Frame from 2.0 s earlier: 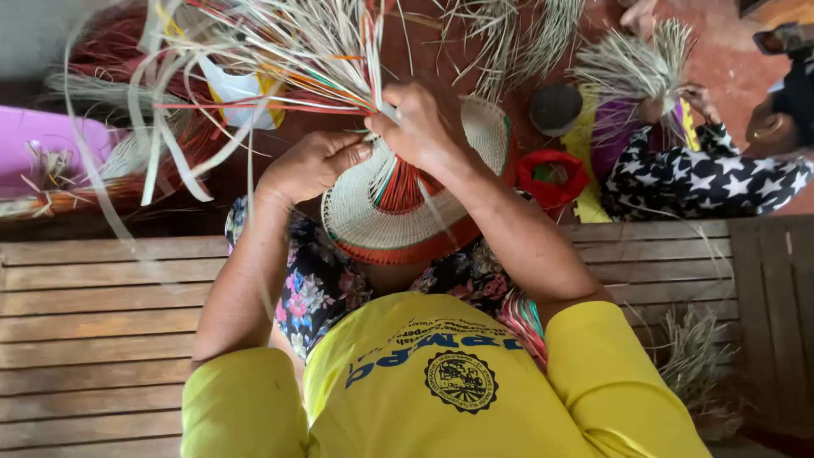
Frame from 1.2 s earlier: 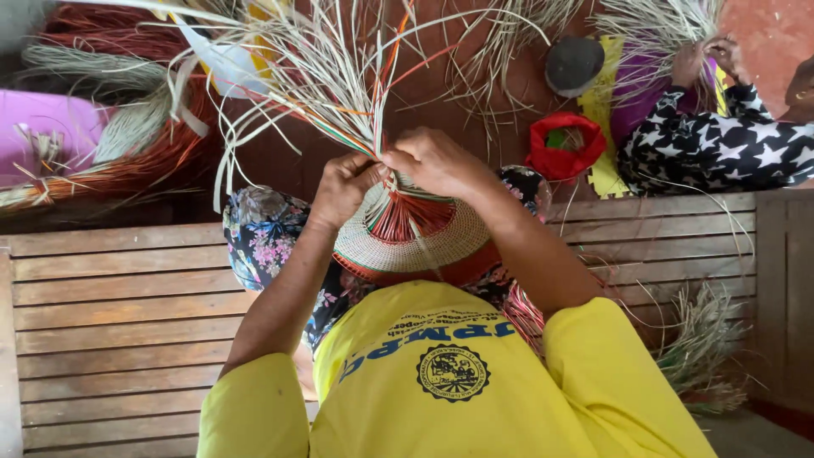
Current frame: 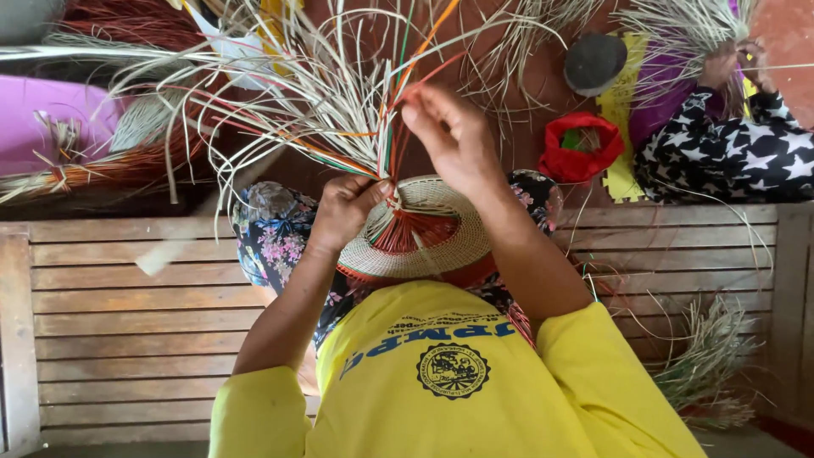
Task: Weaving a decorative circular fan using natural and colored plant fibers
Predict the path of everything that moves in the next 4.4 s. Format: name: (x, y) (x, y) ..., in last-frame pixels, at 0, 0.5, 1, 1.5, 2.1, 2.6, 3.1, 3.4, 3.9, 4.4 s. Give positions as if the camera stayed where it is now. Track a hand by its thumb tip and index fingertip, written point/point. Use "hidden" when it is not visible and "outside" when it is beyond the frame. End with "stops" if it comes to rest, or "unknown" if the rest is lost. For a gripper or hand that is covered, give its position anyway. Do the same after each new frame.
round woven fan with loose fiber ends: (412, 229) (418, 230) (420, 225) (426, 221) (428, 228) (429, 226) (420, 226) (422, 225) stops
left hand: (389, 188)/(388, 192) (391, 182)/(395, 193) (400, 179)/(372, 200) (400, 180)/(396, 191) (404, 187)/(406, 185) (391, 195)/(390, 186) (391, 186)/(397, 177) (400, 185)/(404, 177) (393, 185)/(396, 182) (393, 186)/(397, 182)
right hand: (404, 115)/(399, 95) (453, 71)/(447, 75) (408, 145)/(402, 133) (460, 111)/(450, 111) (521, 27)/(511, 39) (509, 55)/(502, 60) (409, 171)/(415, 174) (392, 170)/(405, 171) (422, 164)/(416, 154) (446, 138)/(440, 134)

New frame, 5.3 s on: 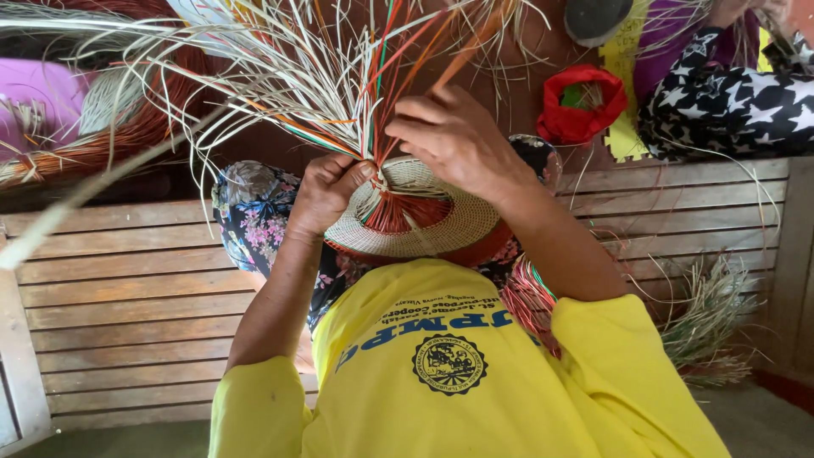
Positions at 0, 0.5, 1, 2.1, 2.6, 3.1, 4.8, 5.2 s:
left hand: (374, 168)/(379, 169) (376, 169)/(378, 176) (374, 169)/(378, 159) (375, 168)/(379, 160) (374, 172)/(377, 175) (378, 168)/(384, 164) (364, 171)/(354, 183) (358, 166)/(354, 145)
right hand: (403, 147)/(390, 130) (398, 139)/(389, 121) (403, 143)/(398, 148) (416, 147)/(412, 157) (453, 103)/(452, 105) (407, 165)/(380, 153) (396, 84)/(386, 66) (425, 164)/(414, 169)

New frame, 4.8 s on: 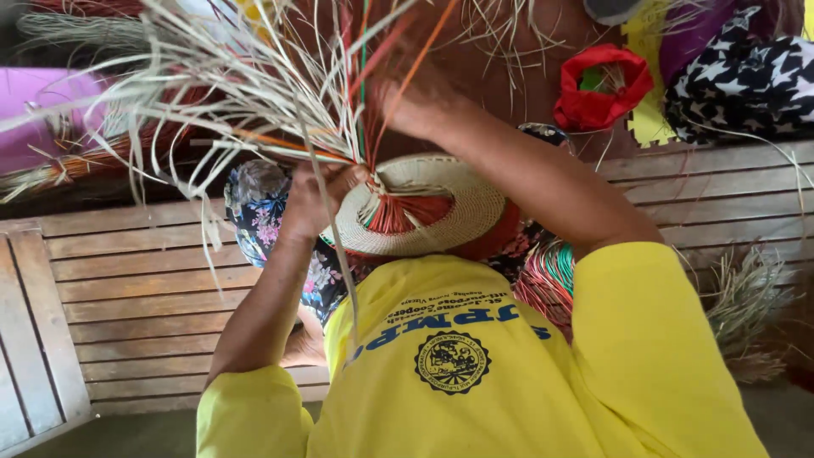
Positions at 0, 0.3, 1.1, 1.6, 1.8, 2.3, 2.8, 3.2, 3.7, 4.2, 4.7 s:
round woven fan with loose fiber ends: (412, 209) (405, 204) (399, 205) (401, 205) (402, 205) (411, 217) (409, 230) (408, 235) (402, 203) (398, 141) (403, 175)
left hand: (366, 172)/(358, 184) (361, 167)/(357, 145) (362, 171)/(360, 133) (372, 167)/(370, 131) (372, 172)/(368, 137) (373, 198)/(373, 188) (378, 207)/(370, 175) (285, 140)/(319, 180) (224, 122)/(257, 138) (188, 36)/(251, 86) (228, 80)/(285, 135)
right hand: (399, 81)/(388, 63) (425, 164)/(415, 170) (377, 188)/(374, 175) (376, 183)/(376, 180) (387, 172)/(386, 154) (398, 172)/(393, 179) (368, 194)/(367, 200) (365, 194)/(365, 197) (336, 126)/(341, 130) (359, 99)/(361, 112) (346, 126)/(360, 136)

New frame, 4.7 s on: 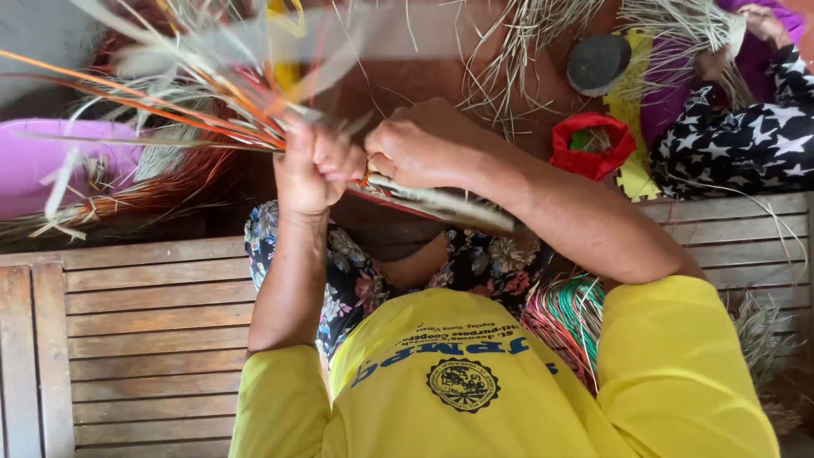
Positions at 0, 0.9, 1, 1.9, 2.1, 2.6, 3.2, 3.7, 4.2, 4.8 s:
round woven fan with loose fiber ends: (420, 201) (408, 210) (412, 212) (447, 251) (453, 257) (458, 231) (411, 216) (413, 225) (412, 219) (405, 223)
left hand: (283, 118)/(322, 165) (311, 54)/(330, 80) (296, 51)/(325, 90) (305, 117)/(338, 155) (300, 123)/(339, 163) (296, 102)/(355, 75) (409, 177)/(410, 139) (414, 188)/(416, 146) (396, 170)/(402, 152) (382, 163)/(387, 154)
right hand: (372, 159)/(383, 169) (378, 149)/(389, 155) (377, 150)/(381, 154) (406, 195)/(387, 191) (403, 200)/(390, 206) (406, 165)/(394, 166) (402, 142)/(400, 137) (415, 168)/(401, 168) (402, 152)/(399, 156) (399, 156)/(383, 155)

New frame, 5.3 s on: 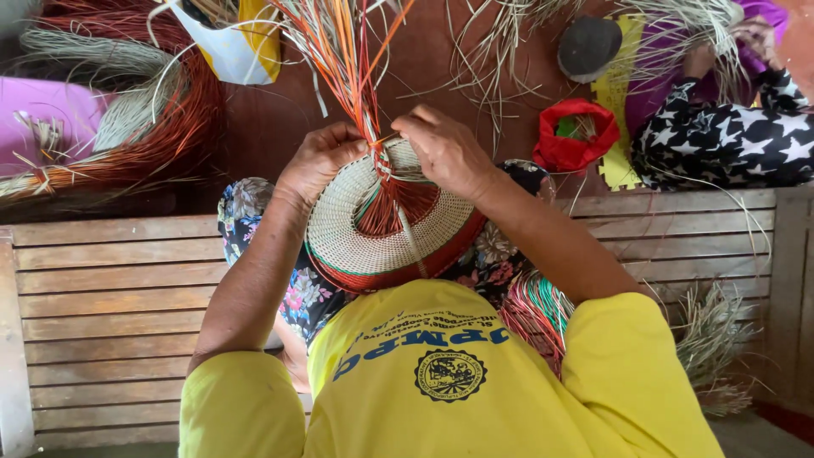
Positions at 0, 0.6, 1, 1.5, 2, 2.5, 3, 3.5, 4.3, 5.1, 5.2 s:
left hand: (369, 145)/(366, 136) (376, 144)/(376, 135) (379, 151)/(379, 144) (377, 153)/(379, 138) (371, 151)/(375, 131) (373, 152)/(380, 140) (375, 150)/(382, 137) (372, 144)/(365, 139) (369, 148)/(371, 144) (386, 167)/(388, 163) (385, 166)/(385, 164)
right hand: (405, 134)/(386, 127) (407, 134)/(393, 127) (439, 94)/(427, 86) (382, 131)/(382, 134) (388, 118)/(384, 114) (387, 106)/(383, 101) (384, 114)/(382, 106) (383, 130)/(381, 123) (366, 142)/(365, 137) (395, 166)/(388, 167) (395, 164)/(388, 165)

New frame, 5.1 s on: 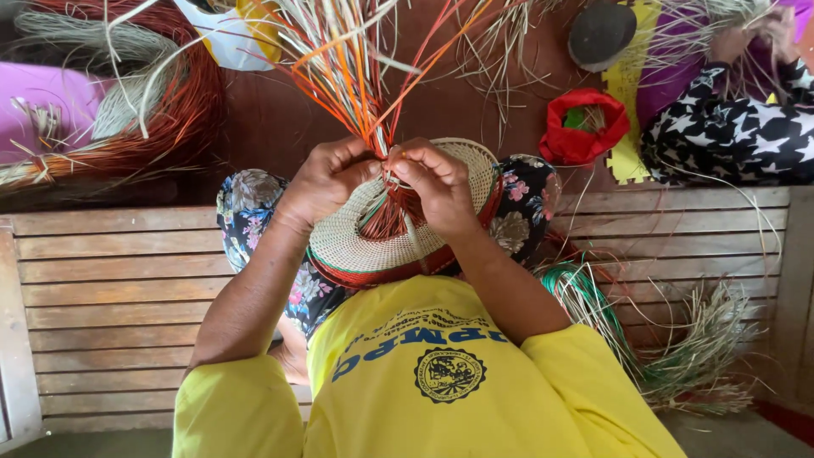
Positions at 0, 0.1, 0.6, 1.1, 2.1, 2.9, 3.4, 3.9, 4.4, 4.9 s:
round woven fan with loose fiber ends: (399, 210) (399, 208) (396, 205) (397, 203) (402, 204) (390, 170) (408, 182) (385, 123) (444, 111) (463, 119)
left hand: (386, 166)/(388, 162) (386, 164)/(385, 162) (373, 156)/(375, 143) (363, 153)/(364, 139) (369, 154)/(367, 155) (316, 124)/(257, 78) (226, 90)/(254, 119) (144, 122)/(197, 145) (200, 158)/(242, 169) (244, 132)/(293, 158)
right hand: (395, 167)/(388, 167) (395, 165)/(388, 165) (386, 154)/(382, 157) (370, 172)/(373, 154) (392, 229)/(388, 224) (452, 81)/(458, 49) (482, 136)/(477, 121) (434, 125)/(441, 91) (416, 129)/(412, 132) (399, 133)/(424, 102)

